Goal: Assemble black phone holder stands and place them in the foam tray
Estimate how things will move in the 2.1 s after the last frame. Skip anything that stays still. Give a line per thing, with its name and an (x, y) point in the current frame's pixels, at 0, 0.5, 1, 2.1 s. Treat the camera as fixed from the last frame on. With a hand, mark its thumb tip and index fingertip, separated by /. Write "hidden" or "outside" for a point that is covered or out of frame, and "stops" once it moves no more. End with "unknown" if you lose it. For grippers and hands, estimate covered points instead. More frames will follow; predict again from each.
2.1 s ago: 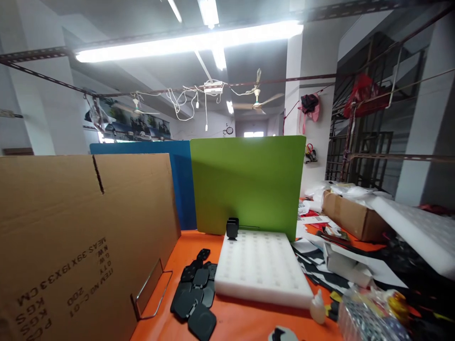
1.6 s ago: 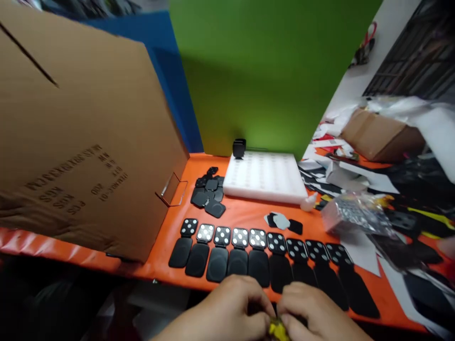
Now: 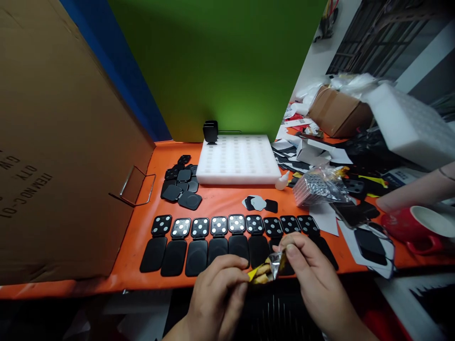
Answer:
yellow snack packet: (264, 271) (258, 279) (261, 279) (292, 308)
left hand: (238, 286)/(248, 278) (261, 291)/(267, 264) (261, 294)/(265, 265) (307, 327)/(316, 302)
right hand: (288, 246)/(281, 252) (298, 255)/(288, 261) (328, 229)/(323, 235) outside

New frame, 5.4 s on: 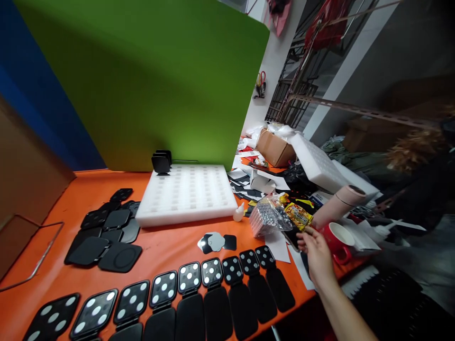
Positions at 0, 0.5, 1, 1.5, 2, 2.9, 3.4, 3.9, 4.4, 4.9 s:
small white glue bottle: (239, 213) (240, 212) (287, 260) (284, 246) (282, 245) (283, 245) (287, 250) (289, 251) (270, 252) (271, 249)
right hand: (302, 233)/(304, 229) (245, 209)/(235, 211) (288, 251)/(285, 246) (282, 236)/(280, 240) (281, 236)/(278, 241) (280, 237)/(277, 241) (285, 241)/(282, 245) (286, 241)/(284, 245) (265, 245)/(262, 249) (267, 240)/(264, 244)

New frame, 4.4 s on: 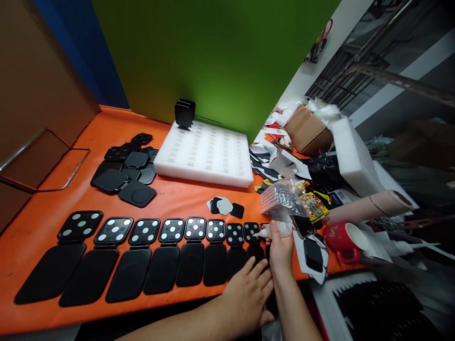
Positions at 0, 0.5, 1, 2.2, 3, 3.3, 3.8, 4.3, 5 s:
small white glue bottle: (276, 230) (277, 227) (281, 225) (258, 226) (237, 224) (238, 219) (231, 218) (216, 218) (196, 218)
right hand: (274, 222)/(268, 225) (277, 218)/(271, 221) (282, 217)/(278, 219) (255, 220)/(253, 222) (232, 219)/(232, 218) (233, 213)/(231, 215) (228, 212)/(225, 214) (209, 213)/(212, 212) (188, 214)/(190, 215)

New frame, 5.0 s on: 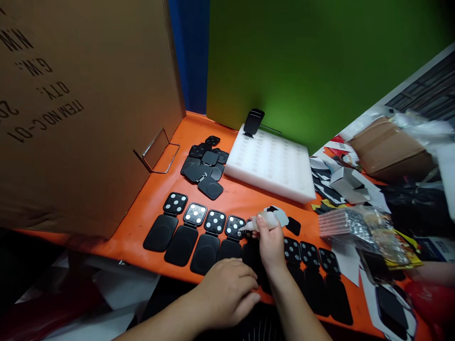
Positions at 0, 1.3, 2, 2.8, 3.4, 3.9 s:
small white glue bottle: (264, 222) (235, 215) (233, 205) (213, 198) (190, 190) (188, 185)
left hand: (258, 299)/(262, 295) (232, 274)/(230, 276) (227, 272)/(223, 272) (209, 255)/(199, 262) (186, 233)/(175, 247) (186, 235)/(175, 248)
right hand: (260, 216)/(257, 217) (227, 211)/(228, 212) (226, 199)/(223, 204) (203, 194)/(206, 195) (179, 188)/(182, 189) (177, 182)/(179, 184)

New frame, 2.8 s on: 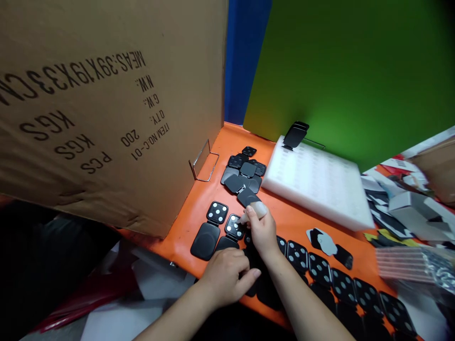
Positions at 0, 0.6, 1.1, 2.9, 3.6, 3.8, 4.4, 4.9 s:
small white glue bottle: (256, 211) (235, 201) (233, 196) (295, 198) stops
black square pad: (343, 257) (343, 257) (343, 257) (343, 257) (345, 253) (341, 249) (401, 309) (396, 306)
left hand: (256, 273)/(245, 278) (232, 246)/(222, 257) (232, 247)/(222, 258) unknown
right hand: (250, 207)/(250, 208) (228, 199)/(229, 200) (226, 193)/(226, 195) (373, 323)/(358, 318) (362, 264)/(353, 253) (347, 259)/(348, 252) (441, 328)/(436, 340) (426, 317)/(429, 331)

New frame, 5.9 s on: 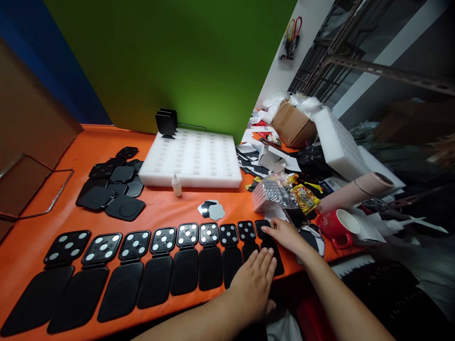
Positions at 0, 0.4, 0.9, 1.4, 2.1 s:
black square pad with white backing: (216, 211) (216, 211) (213, 210) (233, 205) (243, 208)
right hand: (264, 228)/(273, 231) (268, 222)/(274, 227) (204, 213)/(219, 209) (236, 202)/(238, 208) (247, 203)/(247, 209)

